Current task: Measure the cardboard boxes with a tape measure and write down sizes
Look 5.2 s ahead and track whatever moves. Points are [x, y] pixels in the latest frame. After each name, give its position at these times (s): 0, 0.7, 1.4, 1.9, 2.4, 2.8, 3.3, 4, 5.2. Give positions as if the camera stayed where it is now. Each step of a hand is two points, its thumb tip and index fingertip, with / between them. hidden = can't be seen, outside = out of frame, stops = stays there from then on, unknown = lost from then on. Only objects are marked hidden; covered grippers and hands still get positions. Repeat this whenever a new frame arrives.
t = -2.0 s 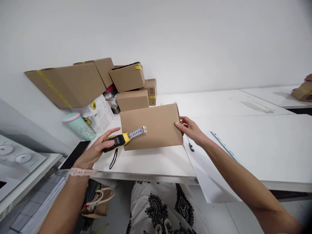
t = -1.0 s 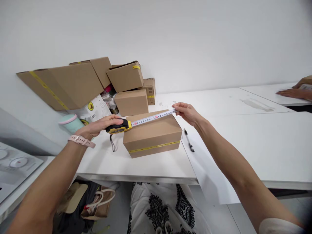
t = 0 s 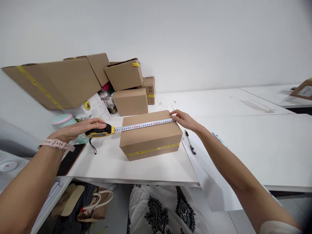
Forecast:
yellow and black tape measure: [101, 131] [99, 133] [104, 160] [179, 192] [188, 198] [177, 201] [177, 201] [175, 200] [123, 190]
left hand: [107, 126]/[108, 127] [105, 127]/[107, 130] [108, 154]/[114, 152] [173, 179]/[186, 182] [181, 186]/[186, 173] [175, 189]/[177, 180] unknown
right hand: [172, 116]/[169, 116] [168, 116]/[164, 119] [171, 97]/[171, 102] [147, 109]/[153, 110] [149, 114]/[154, 114] [149, 114]/[155, 114] [149, 113]/[155, 114] [149, 113]/[155, 114] [190, 125]/[188, 126]

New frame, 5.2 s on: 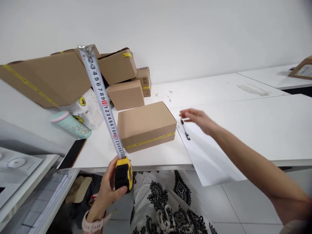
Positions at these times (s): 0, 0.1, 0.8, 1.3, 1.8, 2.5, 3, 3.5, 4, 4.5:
yellow and black tape measure: [123, 174] [122, 170] [94, 151] [150, 202] [157, 189] [158, 145] [152, 133] [152, 132] [147, 131] [147, 139]
left hand: [126, 183]/[120, 157] [125, 176]/[119, 153] [85, 140]/[96, 130] [150, 208]/[153, 169] [162, 193]/[153, 156] [155, 131]/[161, 133] [151, 114]/[154, 120] [148, 113]/[153, 119] [145, 111]/[152, 118] [147, 122]/[154, 129]
right hand: [183, 112]/[181, 114] [180, 125]/[177, 123] [175, 118]/[177, 111] [164, 85]/[161, 100] [155, 127]/[169, 135] [152, 95]/[151, 100] [147, 96]/[148, 104] [146, 100]/[153, 104] [145, 99]/[151, 103] [149, 95]/[152, 102]

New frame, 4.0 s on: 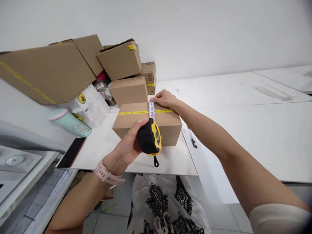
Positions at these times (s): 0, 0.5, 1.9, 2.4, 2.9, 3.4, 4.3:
yellow and black tape measure: [150, 137] [149, 152] [141, 163] [143, 162] [146, 164] [153, 164] [150, 149]
left hand: [149, 117]/[156, 124] [150, 132]/[158, 139] [140, 140]/[151, 144] [143, 144]/[151, 145] [150, 176]/[149, 149] [152, 175]/[157, 152] [151, 154]/[154, 139]
right hand: [149, 99]/[156, 104] [154, 95]/[156, 102] [149, 103]/[147, 104] [149, 99]/[148, 99] [195, 127]/[192, 124] [190, 154]/[188, 155] [191, 131]/[194, 132]

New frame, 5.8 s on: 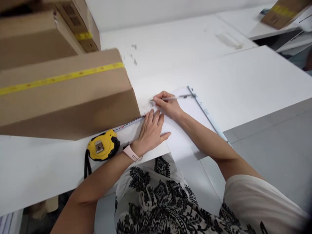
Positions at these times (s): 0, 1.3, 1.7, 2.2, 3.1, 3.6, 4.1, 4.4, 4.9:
clear pen with black cap: [173, 98] [166, 95] [165, 96] [166, 94] [165, 94] stops

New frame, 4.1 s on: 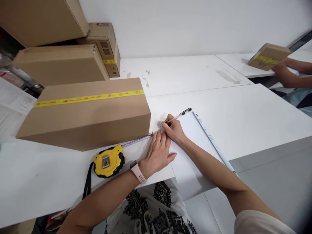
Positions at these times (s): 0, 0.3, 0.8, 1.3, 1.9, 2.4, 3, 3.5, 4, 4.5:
yellow and black tape measure: [109, 162] [109, 162] [109, 162] [109, 162] [109, 162] [109, 162] [109, 162] [112, 160] [112, 158] [114, 158]
clear pen with black cap: [176, 117] [178, 117] [179, 116] [178, 117] [177, 117] [177, 118] [171, 142] [172, 166] stops
left hand: [176, 153]/[169, 135] [176, 153]/[169, 135] [176, 153]/[169, 135] [176, 153]/[169, 135] [176, 153]/[169, 135] [176, 153]/[169, 135] [173, 154]/[169, 143] [120, 166]/[99, 150] [120, 165]/[103, 149] [121, 166]/[104, 150]
right hand: [163, 123]/[166, 125] [163, 123]/[166, 125] [163, 123]/[166, 125] [163, 123]/[166, 125] [164, 123]/[167, 125] [164, 122]/[167, 125] [171, 121]/[161, 115] [169, 120]/[161, 115] [166, 118]/[161, 115] [166, 118]/[161, 117]

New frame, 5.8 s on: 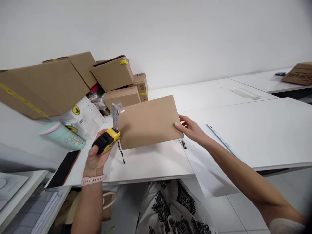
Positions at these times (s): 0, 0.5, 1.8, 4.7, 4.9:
cardboard box with yellow tape stripe: [150, 122] [154, 137] stops
yellow and black tape measure: [106, 140] [119, 136] [101, 133] [183, 206] [181, 198]
left hand: [98, 144]/[106, 132] [120, 134]/[120, 127] [103, 128]/[102, 129] [182, 192]/[183, 166] [181, 181]/[179, 157]
right hand: [175, 123]/[173, 115] [181, 112]/[176, 107] [178, 118]/[176, 119] [157, 111]/[158, 117] [157, 111]/[158, 117]

